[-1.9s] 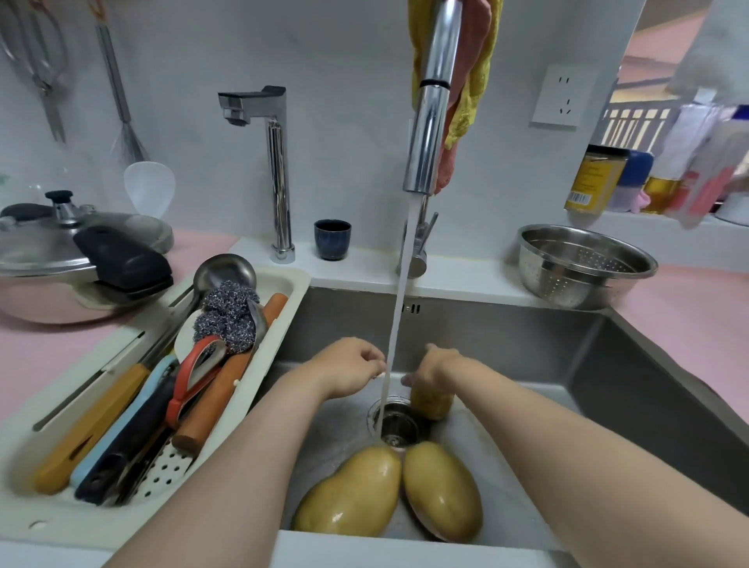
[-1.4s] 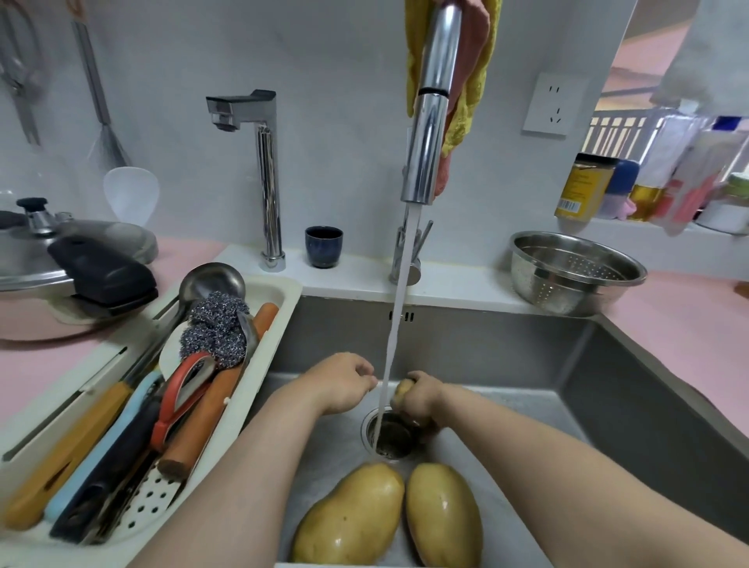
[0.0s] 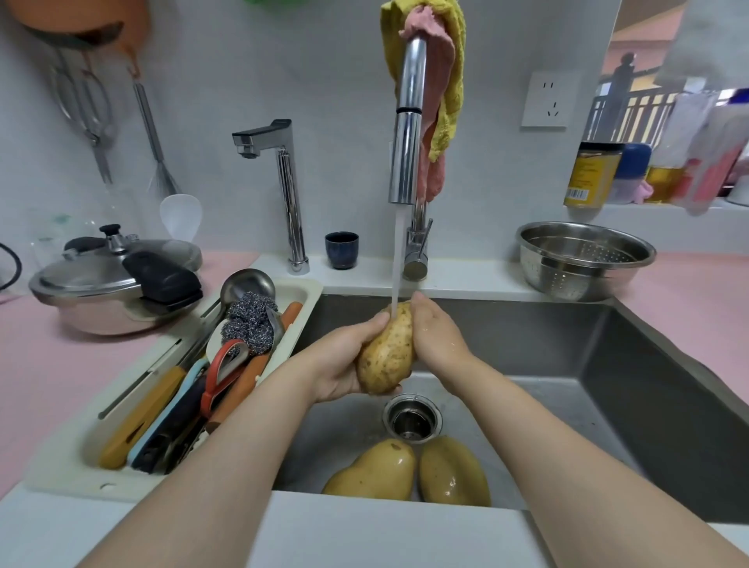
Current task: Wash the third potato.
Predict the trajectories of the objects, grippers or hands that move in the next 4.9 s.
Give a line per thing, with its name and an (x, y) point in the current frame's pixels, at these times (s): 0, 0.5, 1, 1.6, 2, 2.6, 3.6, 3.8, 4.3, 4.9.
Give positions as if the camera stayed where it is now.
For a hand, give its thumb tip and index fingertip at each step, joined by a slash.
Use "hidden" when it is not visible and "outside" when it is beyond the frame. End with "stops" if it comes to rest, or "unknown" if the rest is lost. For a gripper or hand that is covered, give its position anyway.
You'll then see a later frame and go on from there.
speckled yellow potato: (387, 350) (379, 365) (355, 362) (374, 352) (351, 373) (353, 383) (364, 376) (369, 364) (382, 352) (388, 344)
left hand: (389, 316)/(405, 336) (390, 340)/(395, 351) (380, 331)/(365, 350) (385, 319)/(384, 321) (375, 347)/(363, 358) (378, 357)/(361, 359) (380, 341)/(368, 358) (370, 329)/(374, 349) (382, 315)/(381, 312) (391, 311)/(391, 300)
right hand: (415, 290)/(396, 307) (386, 309)/(383, 328) (385, 332)/(363, 365) (402, 344)/(379, 347) (391, 397)/(382, 420) (384, 434)/(410, 434) (400, 389)/(400, 387) (398, 354)/(395, 363) (396, 308)/(375, 333) (373, 315)/(380, 316)

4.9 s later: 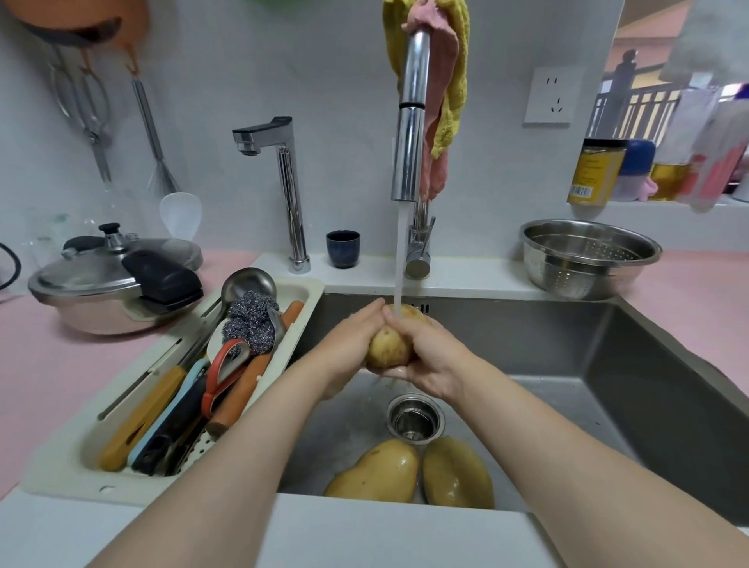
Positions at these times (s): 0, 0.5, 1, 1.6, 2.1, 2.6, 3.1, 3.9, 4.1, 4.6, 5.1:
speckled yellow potato: (391, 343) (394, 346) (387, 336) (400, 338) (404, 345) (395, 348) (386, 341) (398, 352) (394, 341) (385, 334) (386, 319)
left hand: (394, 310)/(394, 299) (388, 305)/(404, 314) (376, 319)/(396, 324) (397, 298)/(389, 305) (398, 307)/(397, 286) (396, 310)/(382, 282) (369, 296)/(383, 274) (393, 296)/(392, 282) (395, 297)/(411, 311) (411, 323)/(388, 306) (395, 349)/(385, 301)
right hand: (376, 314)/(383, 315) (406, 307)/(409, 301) (388, 310)/(384, 309) (406, 295)/(392, 318) (408, 298)/(389, 318) (399, 298)/(382, 311) (375, 302)/(368, 304) (404, 286)/(385, 306) (418, 283)/(390, 300) (406, 278)/(395, 285) (377, 297)/(398, 286)

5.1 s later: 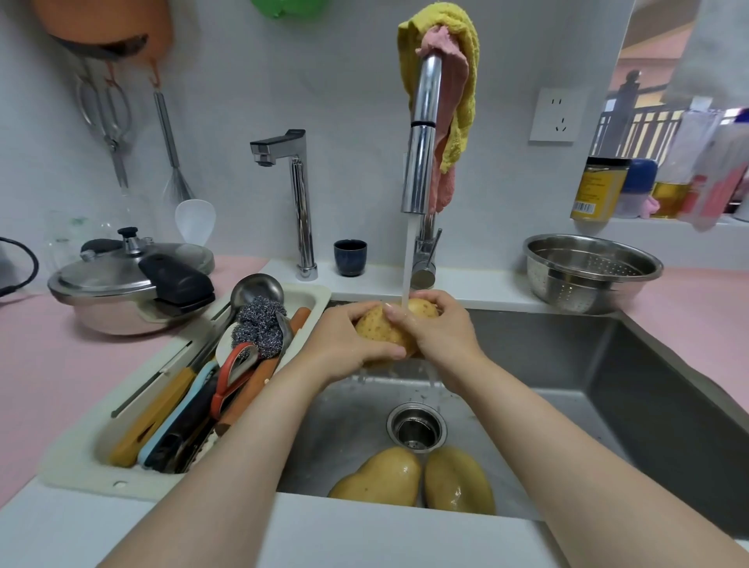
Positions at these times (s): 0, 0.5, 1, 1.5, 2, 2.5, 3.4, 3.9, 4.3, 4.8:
speckled yellow potato: (392, 327) (389, 326) (379, 328) (381, 324) (384, 335) (366, 323) (362, 317) (363, 320) (364, 322) (387, 333)
left hand: (401, 356)/(392, 309) (396, 357)/(385, 306) (390, 339)/(377, 303) (388, 331)/(376, 296) (378, 320)/(380, 301) (364, 293)/(362, 290) (361, 291)/(355, 281) (362, 294)/(357, 286) (365, 295)/(358, 285) (373, 296)/(375, 293)
right hand: (384, 305)/(405, 294) (380, 318)/(402, 300) (383, 318)/(396, 308) (391, 330)/(390, 308) (390, 339)/(388, 326) (393, 317)/(380, 302) (388, 307)/(387, 299) (391, 316)/(383, 305) (391, 313)/(384, 304) (392, 329)/(383, 312)

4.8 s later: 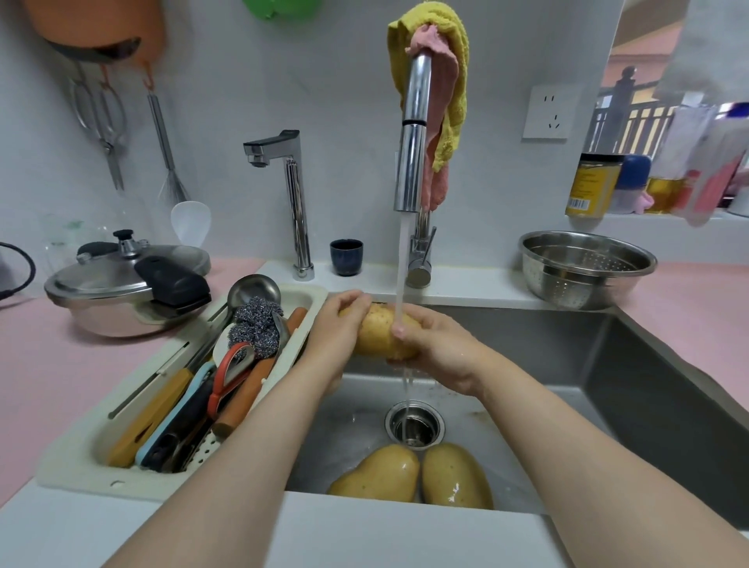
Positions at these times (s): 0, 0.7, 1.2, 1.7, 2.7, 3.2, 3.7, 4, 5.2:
speckled yellow potato: (383, 331) (386, 328) (397, 324) (384, 319) (408, 343) (402, 345) (391, 343) (396, 343) (382, 324)
left hand: (368, 294)/(370, 292) (387, 304)/(369, 296) (378, 288)/(380, 279) (384, 295)/(379, 287) (415, 318)/(394, 281) (393, 305)/(407, 285) (401, 320)/(401, 288) (401, 310)/(398, 286) (392, 335)/(386, 330)
right hand: (387, 327)/(378, 311) (374, 357)/(383, 308) (382, 304)/(385, 316) (382, 345)/(381, 309) (417, 294)/(396, 322) (405, 294)/(383, 306) (386, 316)/(378, 314) (393, 305)/(378, 314) (408, 295)/(392, 295)

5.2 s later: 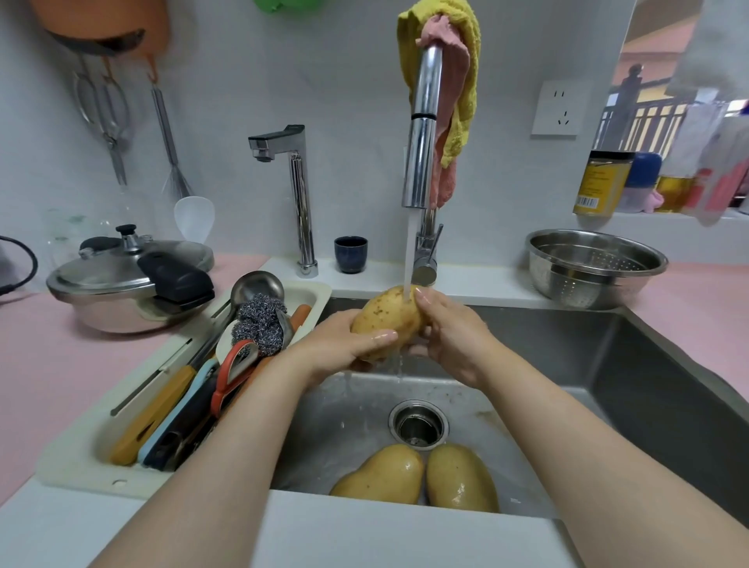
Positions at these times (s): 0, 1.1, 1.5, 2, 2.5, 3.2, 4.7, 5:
speckled yellow potato: (387, 322) (385, 322) (378, 320) (379, 321) (391, 331) (395, 331) (403, 326) (404, 315)
left hand: (398, 334)/(392, 328) (394, 350)/(381, 300) (394, 335)/(381, 293) (403, 309)/(382, 299) (379, 304)/(403, 333) (389, 291)/(402, 344) (392, 294)/(405, 340) (393, 291)/(393, 301)
right hand: (415, 293)/(398, 293) (386, 306)/(396, 298) (399, 292)/(388, 281) (395, 291)/(388, 287) (410, 271)/(396, 284) (413, 275)/(406, 283) (413, 274)/(413, 285) (429, 276)/(411, 272)

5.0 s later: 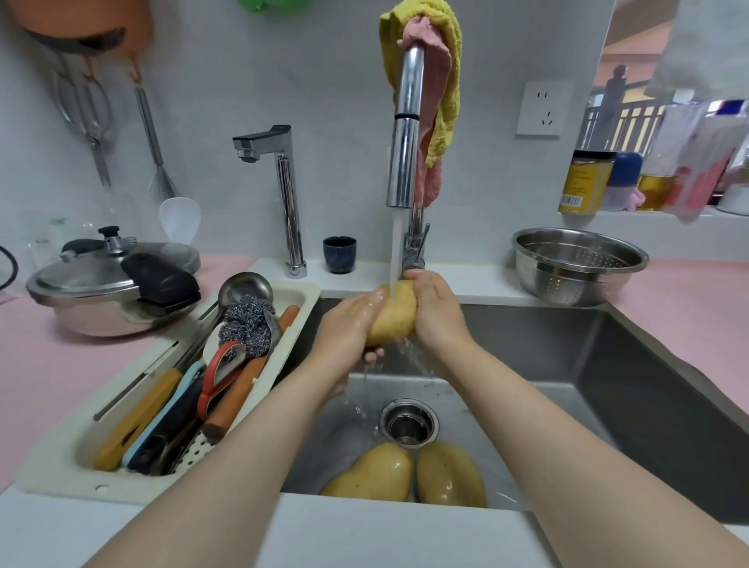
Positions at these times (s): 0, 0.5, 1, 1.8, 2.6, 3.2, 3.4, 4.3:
speckled yellow potato: (391, 314) (403, 324) (381, 317) (370, 323) (386, 327) (390, 330) (414, 330) (372, 323)
left hand: (380, 291)/(381, 300) (393, 302)/(397, 305) (361, 293)/(371, 308) (355, 289)/(355, 297) (392, 315)/(392, 293) (382, 306)/(394, 300) (414, 314)/(407, 296) (351, 294)/(364, 308)
right hand: (415, 275)/(397, 272) (430, 276)/(417, 286) (372, 302)/(380, 279) (363, 298)/(370, 286) (392, 284)/(398, 292) (390, 295)/(400, 292) (429, 302)/(419, 311) (392, 279)/(384, 283)

